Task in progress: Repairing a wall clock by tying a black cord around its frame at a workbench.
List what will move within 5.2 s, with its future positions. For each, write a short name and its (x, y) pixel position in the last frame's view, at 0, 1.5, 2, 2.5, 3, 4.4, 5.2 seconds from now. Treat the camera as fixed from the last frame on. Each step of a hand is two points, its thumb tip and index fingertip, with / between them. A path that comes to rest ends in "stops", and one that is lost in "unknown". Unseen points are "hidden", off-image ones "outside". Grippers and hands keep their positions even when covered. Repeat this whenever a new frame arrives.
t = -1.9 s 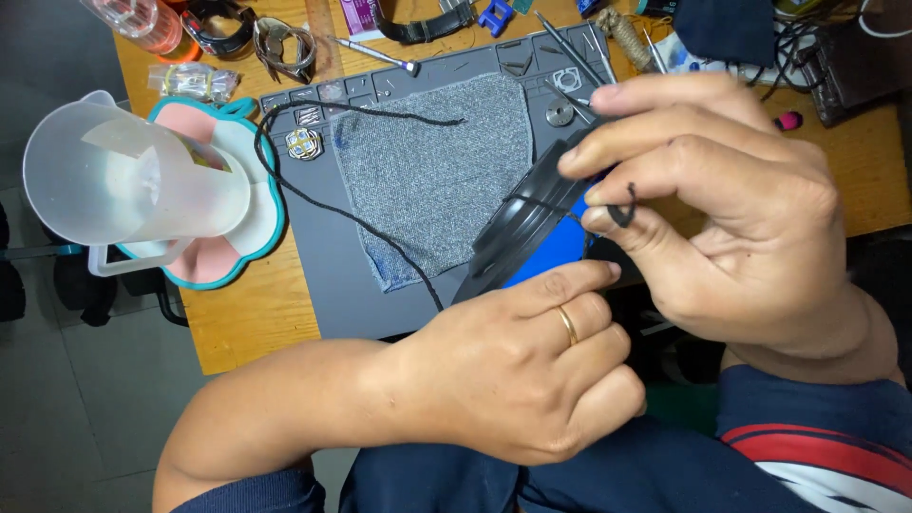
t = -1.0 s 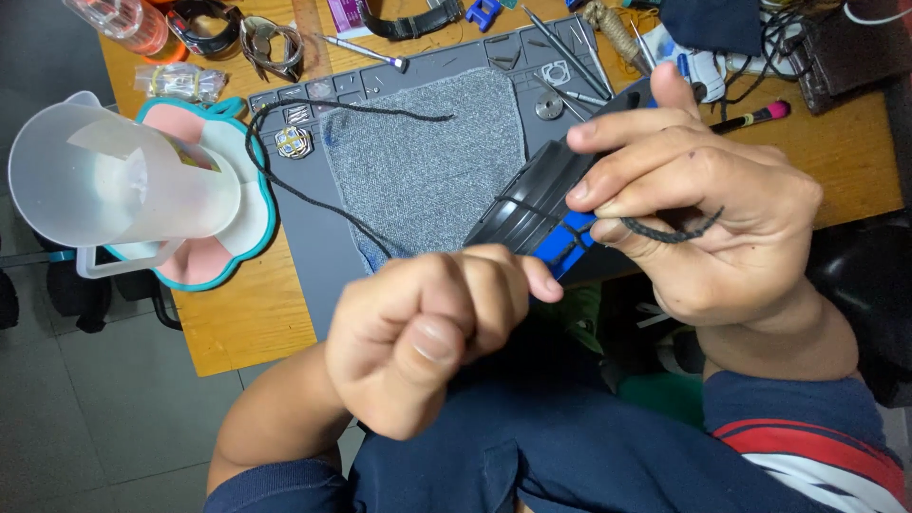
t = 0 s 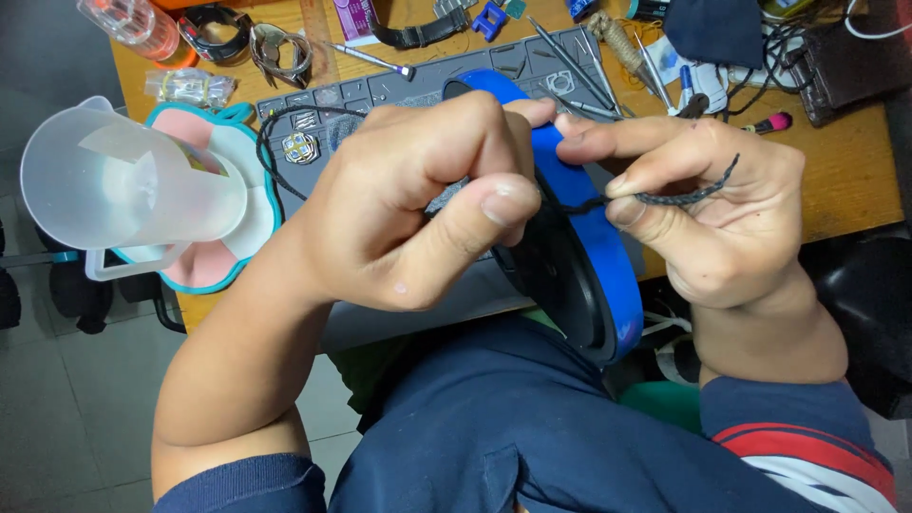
round blue wall clock: (549, 221) (584, 235) (578, 223) (556, 229) stops
black cord: (570, 208) (375, 253) (375, 253) (557, 204) (501, 249) (512, 220) (538, 213)
left hand: (510, 185)/(504, 213) (638, 198)/(599, 207) (607, 190)/(574, 214) (580, 171)/(545, 188) unknown
right hand: (607, 207)/(621, 196) (637, 216)/(657, 243) (619, 264)/(624, 269) (607, 197)/(645, 174) (620, 176)/(635, 180) (617, 192)/(613, 196) (633, 190)/(619, 184)

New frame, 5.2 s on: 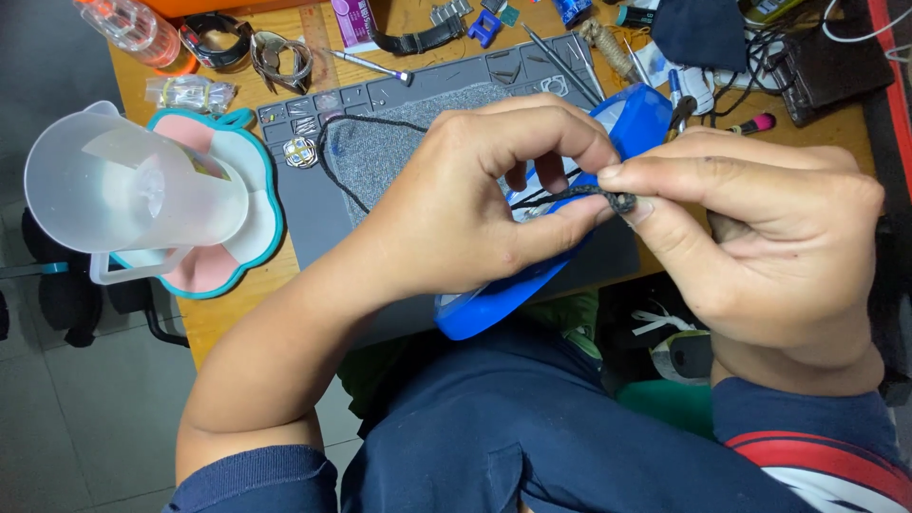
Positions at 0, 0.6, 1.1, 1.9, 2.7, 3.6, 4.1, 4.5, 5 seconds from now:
black cord: (534, 201) (520, 212) (378, 214) (393, 216) (391, 206) (509, 205) (364, 189) stops
left hand: (607, 204)/(611, 178) (597, 195)/(626, 189) (582, 191)/(595, 191) (588, 188)/(602, 200) (594, 212)/(589, 214) (598, 194)/(600, 175) (590, 196)/(595, 187) (588, 209)/(584, 199) (589, 206)/(575, 203)
right hand: (623, 178)/(610, 172) (658, 185)/(683, 123) (618, 193)/(703, 136) (613, 181)/(616, 173) (616, 193)/(640, 205) (602, 190)/(623, 204) (602, 197)/(615, 202) (601, 200)/(614, 206) (599, 204)/(614, 209)

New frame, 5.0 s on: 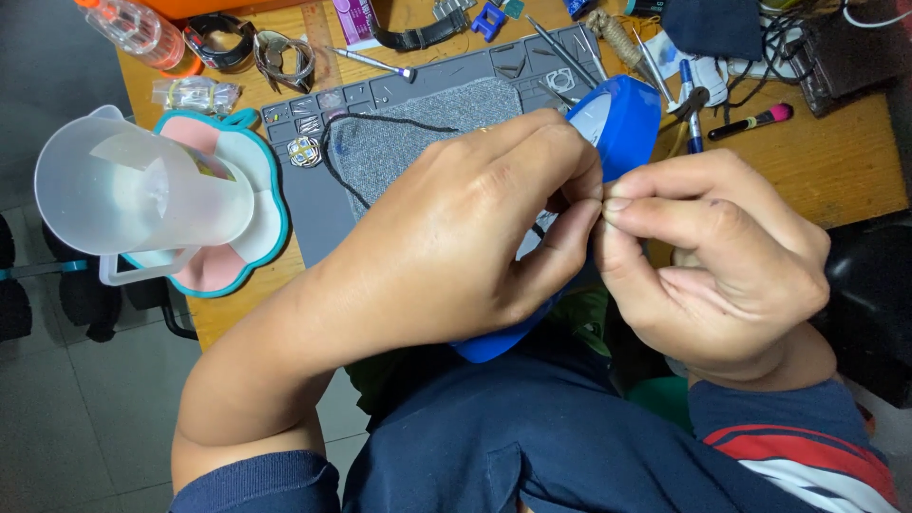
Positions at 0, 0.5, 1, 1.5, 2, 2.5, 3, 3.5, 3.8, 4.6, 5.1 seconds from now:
round blue wall clock: (559, 217) (552, 217) (556, 218) (556, 218) (561, 218) (561, 217) (554, 212) (547, 210) (545, 203) (397, 178) (414, 141)
black cord: (362, 200) (348, 193) (382, 224) (381, 218) (387, 224) (388, 221) (558, 203) (550, 197) (512, 201) (386, 176) (413, 162)
left hand: (591, 209)/(575, 206) (585, 223)/(575, 213) (580, 205)/(566, 203) (572, 222)/(567, 191) (595, 224)/(600, 195) (588, 212)/(603, 186) (531, 215)/(533, 220) (523, 207)/(518, 213) (540, 257)/(522, 154) (312, 200)/(312, 147) (284, 186)/(235, 128)
right hand: (603, 205)/(618, 210) (595, 203)/(614, 212) (595, 209)/(616, 215) (595, 206)/(619, 211) (614, 196)/(625, 193) (618, 186)/(616, 181) (641, 182)/(647, 176) (633, 179)/(642, 162) (574, 221)/(594, 193) (513, 212)/(521, 176) (575, 193)/(589, 128)

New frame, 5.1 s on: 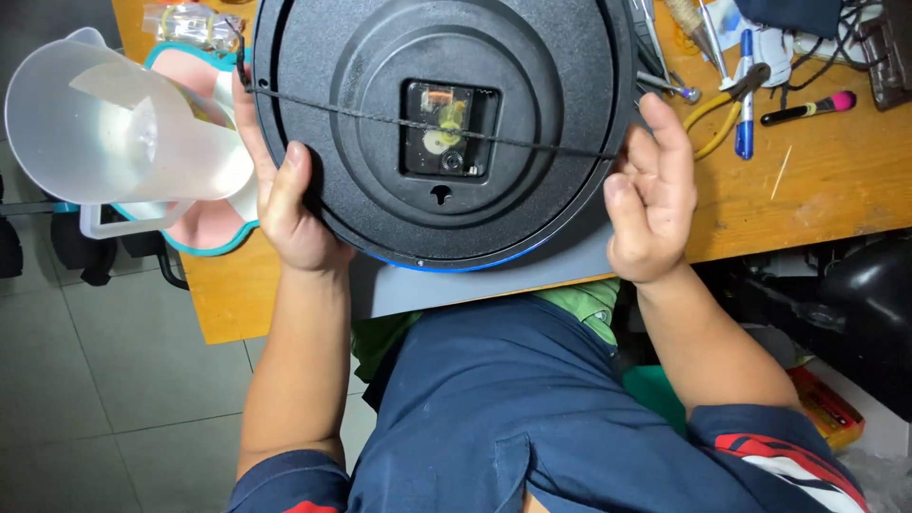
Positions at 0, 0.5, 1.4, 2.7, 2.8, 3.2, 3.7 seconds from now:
round blue wall clock: (443, 103) (491, 101) (492, 88) (498, 87) (496, 88) (492, 91) (487, 98)
black cord: (442, 128) (463, 129) (491, 108) (475, 107) (477, 111) (477, 117) (477, 125)
left hand: (292, 146)/(236, 70) (353, 166)/(284, 86) (362, 148)/(329, 116) (335, 144)/(374, 110) (341, 135)/(382, 105) (333, 125)/(377, 93) (334, 135)/(370, 104)
right hand: (620, 177)/(646, 103) (623, 155)/(655, 94) (658, 117)/(669, 89) (627, 90)/(641, 60) (623, 92)/(639, 61) (625, 107)/(651, 74) (624, 109)/(650, 77)

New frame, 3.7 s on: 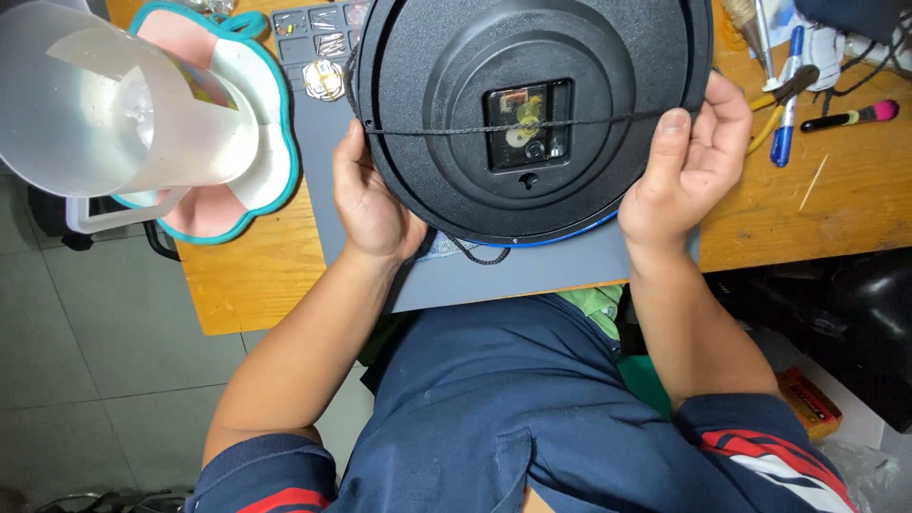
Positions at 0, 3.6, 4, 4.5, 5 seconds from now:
round blue wall clock: (530, 94) (493, 174) (489, 175) (496, 170) (496, 168)
black cord: (520, 125) (505, 198) (504, 193) (502, 164) (502, 164)
left hand: (356, 125)/(398, 92) (426, 77)/(430, 63) (424, 79)/(431, 83) (470, 39)/(451, 60) (469, 41)/(447, 69)
right hand: (679, 116)/(712, 82) (500, 102)/(532, 132) (501, 111)/(534, 140) (475, 105)/(524, 136) (484, 86)/(534, 128)

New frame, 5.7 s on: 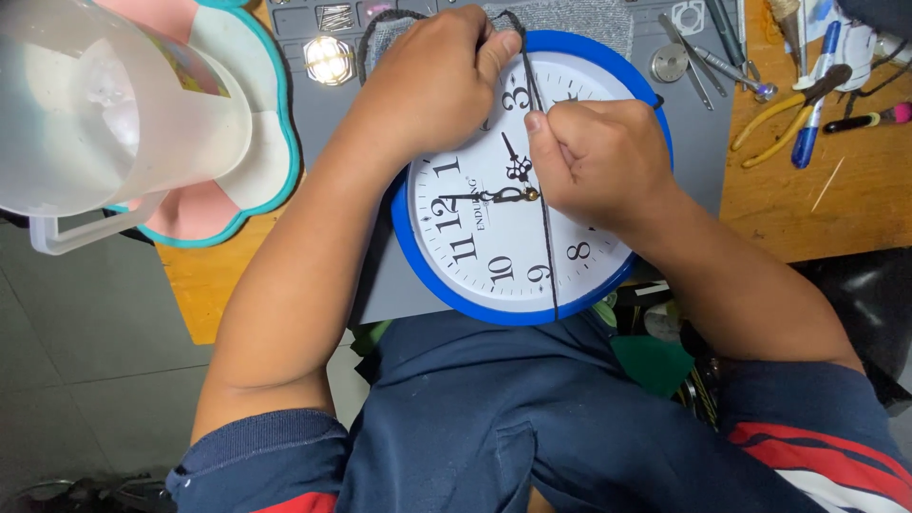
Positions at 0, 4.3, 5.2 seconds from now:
round blue wall clock: (533, 180) hidden (575, 138)
black cord: (542, 178) (529, 161) (581, 181)
right hand: (537, 116)/(583, 163) (603, 251)/(666, 203) (735, 192)/(778, 155)

